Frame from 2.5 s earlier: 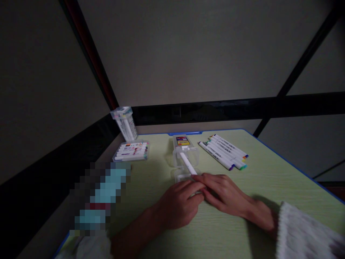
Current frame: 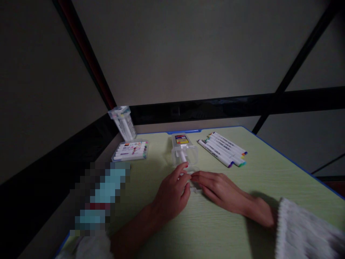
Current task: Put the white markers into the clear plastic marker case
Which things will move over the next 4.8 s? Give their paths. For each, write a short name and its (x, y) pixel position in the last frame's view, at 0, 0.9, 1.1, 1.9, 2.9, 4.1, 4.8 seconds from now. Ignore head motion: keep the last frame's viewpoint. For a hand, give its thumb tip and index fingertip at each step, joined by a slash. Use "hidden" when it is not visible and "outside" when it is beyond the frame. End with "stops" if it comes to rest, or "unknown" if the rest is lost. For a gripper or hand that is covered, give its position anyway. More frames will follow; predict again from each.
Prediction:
left hand: (187, 184)/(193, 181) (187, 184)/(193, 184) (187, 184)/(194, 185) (187, 184)/(194, 185) (188, 185)/(195, 185) (185, 182)/(191, 171) (195, 186)/(196, 168)

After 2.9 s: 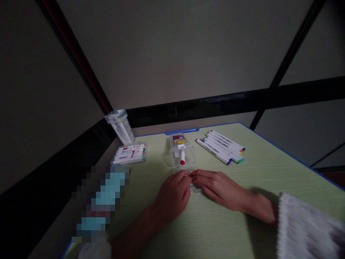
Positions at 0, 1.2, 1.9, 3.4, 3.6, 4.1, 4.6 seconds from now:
left hand: (187, 185)/(195, 185) (185, 182)/(189, 171) (194, 186)/(194, 168) (191, 187)/(196, 190) stops
right hand: (199, 186)/(189, 186) (199, 185)/(190, 187) (197, 186)/(190, 187) (206, 170)/(200, 162) (205, 171)/(201, 163) stops

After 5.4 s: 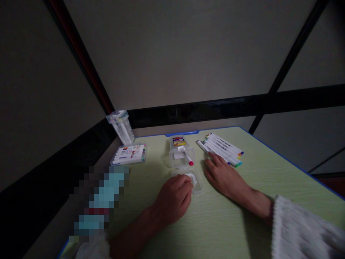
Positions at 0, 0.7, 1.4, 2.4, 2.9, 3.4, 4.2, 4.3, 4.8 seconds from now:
white marker with purple ends: (208, 153) (207, 154) (205, 155) (203, 155) (207, 162) (204, 147) (189, 162) (186, 170) (189, 174)
left hand: (190, 190)/(195, 193) (191, 190)/(195, 194) (191, 191)/(196, 194) (191, 190)/(195, 195) (192, 190)/(196, 195) (191, 190)/(195, 194) (190, 192)/(195, 173) (190, 191)/(196, 173) (190, 190)/(199, 174)
right hand: (206, 169)/(206, 164) (207, 170)/(205, 162) (206, 169)/(205, 166) (219, 166)/(205, 156) (212, 168)/(209, 165) (209, 155)/(210, 162) (203, 175)/(210, 191) (202, 179)/(210, 194) (199, 185)/(216, 198)

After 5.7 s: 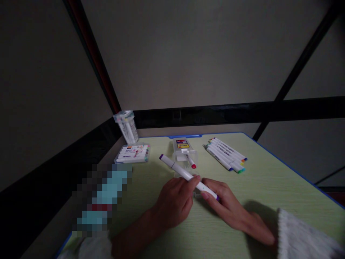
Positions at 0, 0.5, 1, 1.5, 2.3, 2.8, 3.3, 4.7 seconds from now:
white marker with purple ends: (189, 177) (190, 179) (191, 183) (193, 186) (196, 186) (194, 186) (191, 187) (189, 180)
left hand: (190, 191)/(201, 178) (191, 194)/(201, 180) (195, 202)/(205, 187) (193, 203)/(204, 190) (199, 203)/(204, 187) (193, 201)/(203, 186) (193, 200)/(200, 187) (188, 193)/(195, 180)
right hand: (200, 192)/(204, 199) (201, 207)/(203, 208) (205, 235)/(206, 217) (207, 238)/(207, 225) (206, 226)/(205, 225) (207, 219)/(210, 225) (207, 219)/(211, 225) (204, 220)/(190, 216)

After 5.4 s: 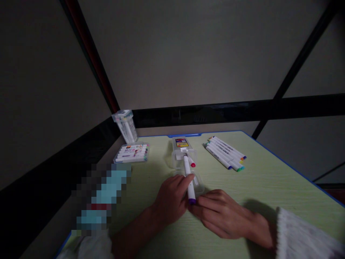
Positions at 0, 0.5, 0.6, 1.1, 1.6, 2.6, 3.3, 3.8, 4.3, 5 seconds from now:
right hand: (200, 214)/(188, 211) (198, 214)/(187, 211) (196, 212)/(187, 210) (194, 213)/(190, 214) (194, 214)/(195, 217) (202, 209)/(192, 206) (203, 209)/(191, 206) (200, 209)/(190, 206) (198, 209)/(189, 207) (196, 210)/(187, 207)

